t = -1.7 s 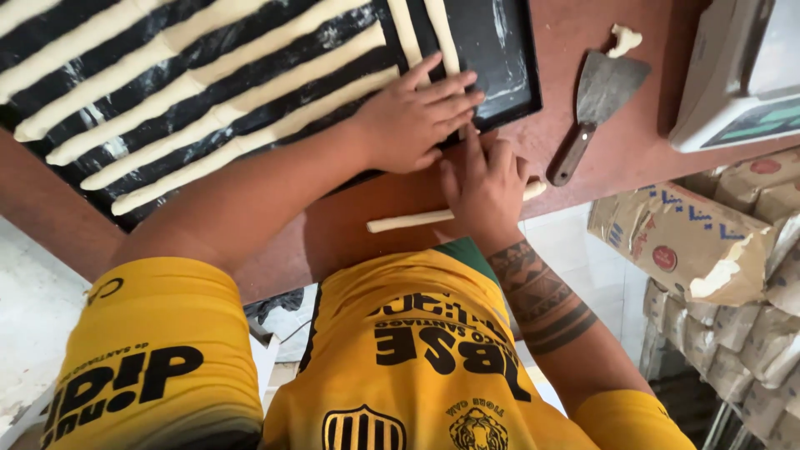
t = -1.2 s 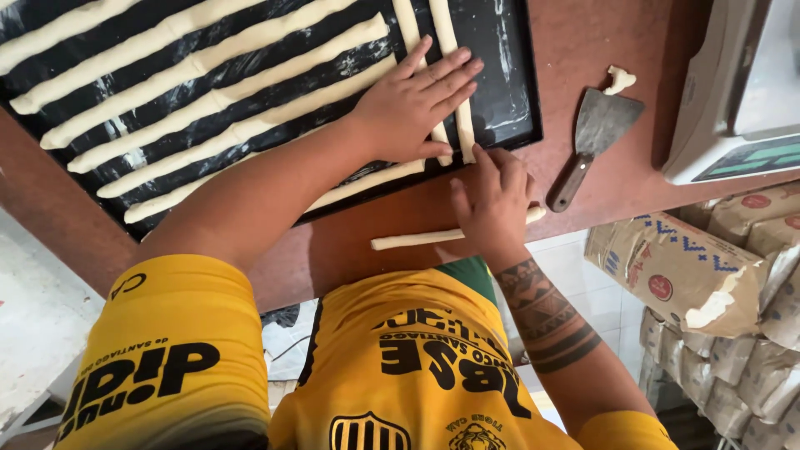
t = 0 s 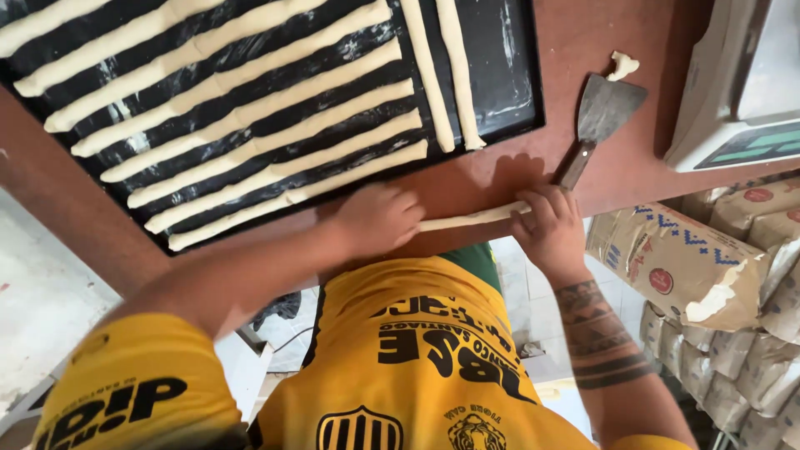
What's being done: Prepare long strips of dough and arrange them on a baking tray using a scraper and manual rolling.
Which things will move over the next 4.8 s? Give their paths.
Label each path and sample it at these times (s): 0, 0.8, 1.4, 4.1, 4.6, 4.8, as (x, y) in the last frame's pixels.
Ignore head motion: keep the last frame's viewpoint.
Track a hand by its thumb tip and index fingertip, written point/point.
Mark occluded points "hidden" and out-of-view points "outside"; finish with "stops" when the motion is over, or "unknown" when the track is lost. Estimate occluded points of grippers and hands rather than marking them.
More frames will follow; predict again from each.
long dough strip: (460, 221) (448, 263) (509, 196) (502, 50) (496, 38) (496, 39)
left hand: (421, 230)/(415, 218) (393, 242)/(389, 231) (437, 217)/(414, 204) (485, 45)/outside (518, 104)/(517, 116) (516, 110)/(510, 121)
right hand: (515, 212)/(522, 191) (477, 286)/(481, 261) (550, 248)/(552, 224) (496, 139)/(513, 116) (515, 167)/(533, 140) (515, 153)/(521, 142)

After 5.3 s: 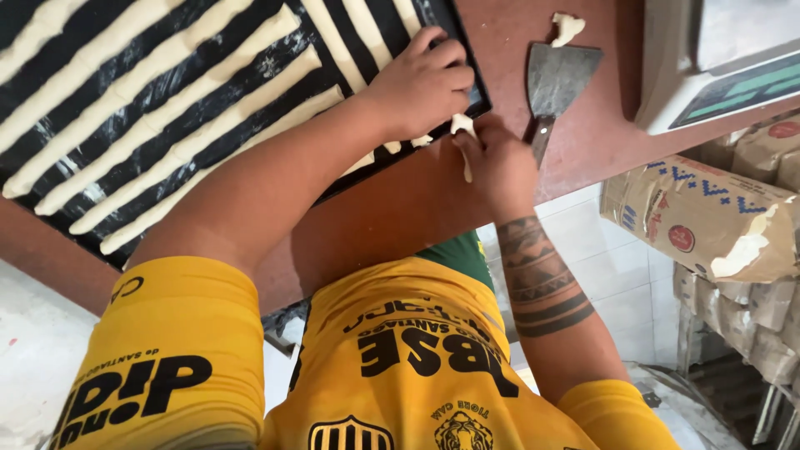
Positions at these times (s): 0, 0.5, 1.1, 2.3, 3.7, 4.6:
black baking tray: (225, 94) (225, 94) (225, 94) (225, 94) (225, 94) (240, 155)
long dough strip: (411, 25) (405, 12) (400, 18) (408, 43) stops
small dough scrap: (468, 165) (532, 222) (569, 11) outside stops
left hand: (450, 94)/(453, 106) (440, 94)/(451, 105) (441, 111)/(464, 105) (424, 156)/(406, 139) (393, 135)/(381, 99) (433, 149)/(434, 151)
right hand: (463, 131)/(475, 140) (523, 222)/(518, 246) (582, 23)/outside (444, 149)/(439, 116) (458, 127)/(458, 97) outside

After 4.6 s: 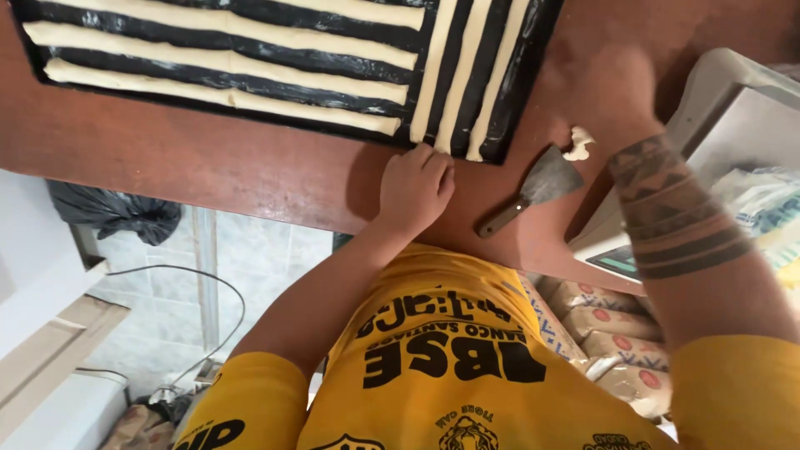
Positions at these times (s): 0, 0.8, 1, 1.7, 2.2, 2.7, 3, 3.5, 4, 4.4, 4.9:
black baking tray: (288, 56) (377, 96) (377, 111) stops
long dough strip: (498, 75) (498, 75) (382, 184) (340, 213) (348, 207) (361, 188) (353, 193) (351, 189) (344, 197) (333, 195) (333, 195)
long dough strip: (464, 69) (464, 69) (464, 69) (464, 69) (464, 69) (464, 69) (464, 69) (464, 69) (464, 69) (464, 69) (350, 162)
left hand: (449, 168)/(448, 171) (362, 233)/(356, 235) (357, 234)/(334, 228) (341, 234)/(333, 232) (327, 242)/(324, 233) (370, 179)/(369, 171) (375, 178)/(373, 173) (378, 169)/(378, 166) (451, 171)/(426, 138) (424, 171)/(414, 142) (379, 139)/(361, 124)
right hand: (547, 74)/(551, 63) (436, 181)/(443, 188) (409, 179)/(411, 171) (354, 211)/(340, 204) (388, 180)/(365, 172) (419, 131)/(403, 123) (419, 137)/(417, 131) (421, 114)/(402, 108) (423, 151)/(409, 113) (437, 79)/(439, 44) (406, 103)/(391, 88)

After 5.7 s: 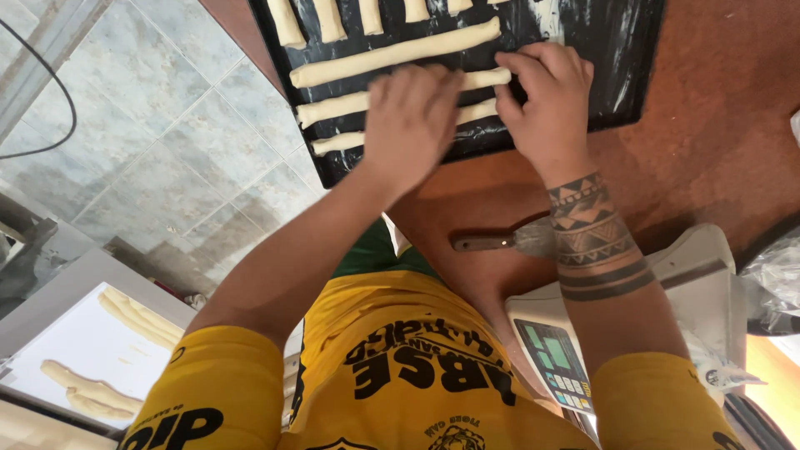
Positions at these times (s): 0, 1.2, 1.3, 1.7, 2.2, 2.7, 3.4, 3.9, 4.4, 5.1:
long dough strip: (406, 127) (406, 127) (406, 127) (406, 127) (406, 127) (406, 127) (406, 127) (426, 148) (412, 145) (404, 144)
long dough strip: (406, 94) (385, 103) (385, 103) (385, 103) (385, 103) (406, 105) (400, 103) (406, 94) stops
left hand: (449, 102)/(455, 77) (441, 95)/(457, 66) (455, 96)/(466, 50) (477, 104)/(488, 50) (479, 115)/(486, 48) (441, 131)/(449, 100) (470, 143)/(485, 100) (464, 150)/(476, 124) (478, 181)/(494, 140) (387, 193)/(369, 149)
right hand: (500, 84)/(496, 61) (498, 40)/(504, 31) (504, 41)/(505, 33) (487, 80)/(493, 33) (492, 90)/(524, 24) (502, 86)/(493, 61) (523, 104)/(528, 67) (510, 122)/(517, 109) (484, 155)/(510, 103) (408, 196)/(427, 133)

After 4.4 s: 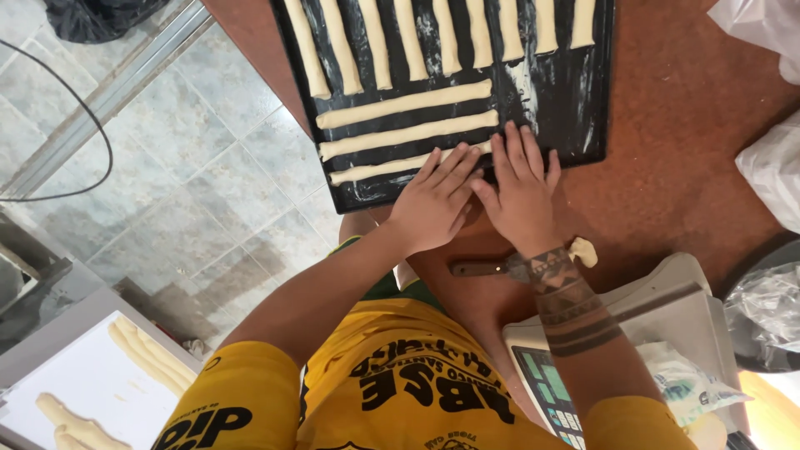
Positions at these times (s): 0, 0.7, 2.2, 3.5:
small dough scrap: hidden (552, 269) (574, 270) (510, 279)
small dough scrap: (584, 251) (584, 251) (579, 255) (660, 251)
left hand: (469, 204)/(481, 169) (391, 214)/(376, 174) (323, 250)/(322, 227) (249, 343)/(246, 330)
right hand: (472, 178)/(492, 137) (409, 215)/(425, 162) (574, 260)/(588, 249) (514, 268)/(530, 240)

